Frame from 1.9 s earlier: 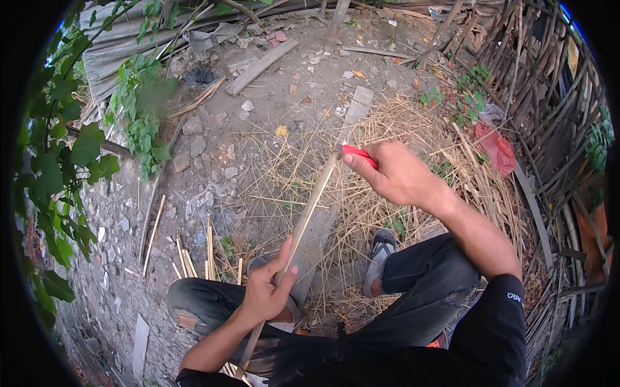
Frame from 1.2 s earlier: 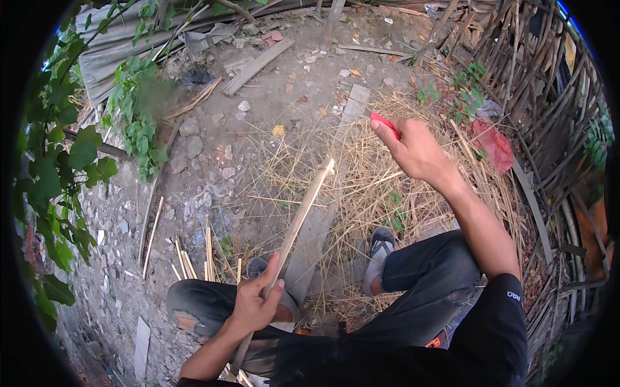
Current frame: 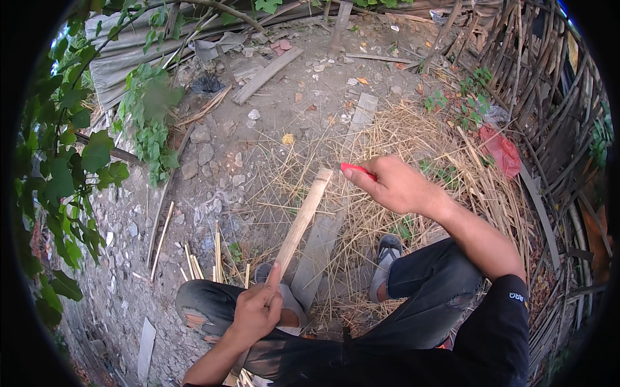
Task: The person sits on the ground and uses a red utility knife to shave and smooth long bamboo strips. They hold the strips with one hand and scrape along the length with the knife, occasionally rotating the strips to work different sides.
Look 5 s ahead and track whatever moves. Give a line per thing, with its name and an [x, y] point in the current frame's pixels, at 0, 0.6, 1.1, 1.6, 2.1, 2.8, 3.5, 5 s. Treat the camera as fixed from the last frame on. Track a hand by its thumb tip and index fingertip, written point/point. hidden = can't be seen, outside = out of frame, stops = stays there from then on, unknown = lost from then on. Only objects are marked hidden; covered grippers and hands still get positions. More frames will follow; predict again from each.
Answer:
long bamboo strip: [282, 259] [287, 300] [284, 279] [309, 259] [335, 241] [340, 241] [326, 219] [303, 256]
red utility knife: [360, 172] [421, 115] [376, 145] [385, 157] [398, 146] [411, 137] [359, 183] [424, 123]
left hand: [277, 294]/[278, 266] [277, 323]/[282, 296] [275, 310]/[277, 283] [308, 281]/[310, 242] [334, 251]/[345, 231] [316, 275]/[335, 262] [320, 249]/[330, 233] [294, 290]/[292, 266]
right hand: [348, 174]/[374, 187] [403, 131]/[419, 144] [363, 153]/[385, 161] [383, 125]/[351, 156] [375, 139]/[374, 144] [384, 127]/[386, 138] [346, 189]/[359, 195] [416, 122]/[427, 142]

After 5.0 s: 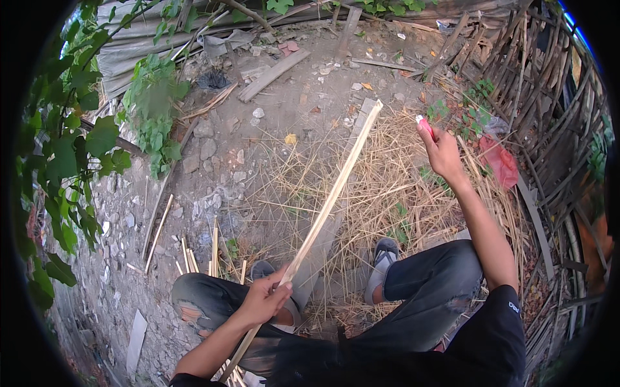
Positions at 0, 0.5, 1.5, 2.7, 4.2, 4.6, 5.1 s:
long bamboo strip: [302, 253] [310, 223] [314, 262] [312, 274] [315, 279] [304, 226] [314, 212]
red utility knife: [426, 129] [343, 198] [421, 132] [425, 138] [456, 132] [392, 147] [323, 216]
left hand: [291, 286]/[291, 262] [305, 254]/[301, 226] [292, 296]/[298, 272] [290, 305]/[296, 284] [293, 308]/[300, 287] [290, 253]/[301, 235] [307, 241]/[313, 223]
right hand: [419, 127]/[428, 147] [335, 204]/[354, 209] [413, 130]/[423, 149] [420, 143]/[422, 133] [449, 134]/[458, 132] [388, 148]/[394, 157] [320, 221]/[333, 217]

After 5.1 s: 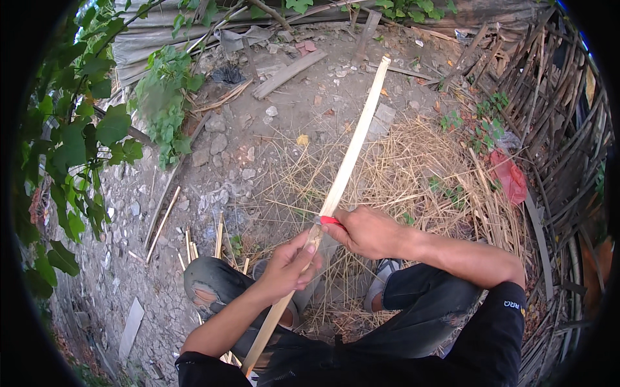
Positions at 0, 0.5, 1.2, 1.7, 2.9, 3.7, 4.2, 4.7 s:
long bamboo strip: [323, 218] [325, 255] [319, 228] [318, 236] [319, 250] [305, 294] [308, 276] [329, 251]
red utility knife: [331, 223] [390, 157] [339, 223] [337, 232] [388, 161] [428, 152] [440, 146] [395, 164]
left hand: [313, 247]/[320, 229] [311, 279]/[319, 259] [310, 257]/[318, 239] [312, 260]/[319, 241] [309, 276]/[317, 256] [285, 324]/[295, 306] [287, 312]/[295, 289] [313, 285]/[318, 260]
right hand: [328, 228]/[341, 224] [384, 156]/[393, 175] [333, 227]/[354, 232] [331, 238]/[334, 232] [382, 160]/[395, 176] [422, 149]/[433, 158] [426, 144]/[435, 156] [374, 162]/[380, 179]

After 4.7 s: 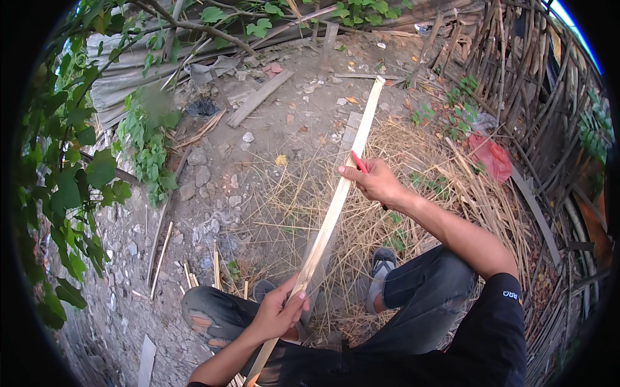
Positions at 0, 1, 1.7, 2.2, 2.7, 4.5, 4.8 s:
long bamboo strip: [314, 259] [296, 233] [298, 235] [304, 231] [305, 233] [301, 258] [309, 287]
red utility knife: [362, 167] [320, 218] [314, 222] [334, 194] [332, 195] [349, 167] [405, 145]
left hand: [303, 294]/[306, 270] [299, 258]/[298, 236] [301, 259]/[293, 236] [308, 264]/[295, 238] [307, 265]/[295, 241] [294, 294]/[292, 273] [289, 326]/[289, 305]
right hand: [341, 169]/[351, 184] [310, 225]/[323, 224] [303, 228]/[320, 232] [311, 210]/[320, 215] [313, 212]/[324, 219] [353, 161]/[363, 166] [401, 144]/[408, 151]

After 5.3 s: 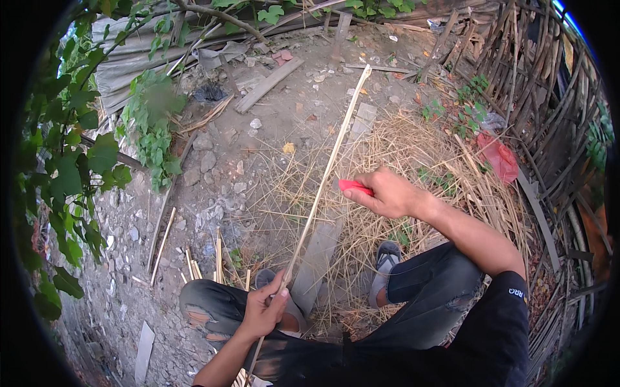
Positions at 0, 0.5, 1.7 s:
long bamboo strip: [296, 252] [301, 251] [299, 281]
red utility knife: [356, 187] [343, 187] [419, 128]
left hand: [285, 293]/[286, 271] [291, 290]/[291, 268] [279, 326]/[277, 307]
right hand: [348, 193]/[362, 194] [338, 192]/[353, 194] [406, 130]/[419, 133]

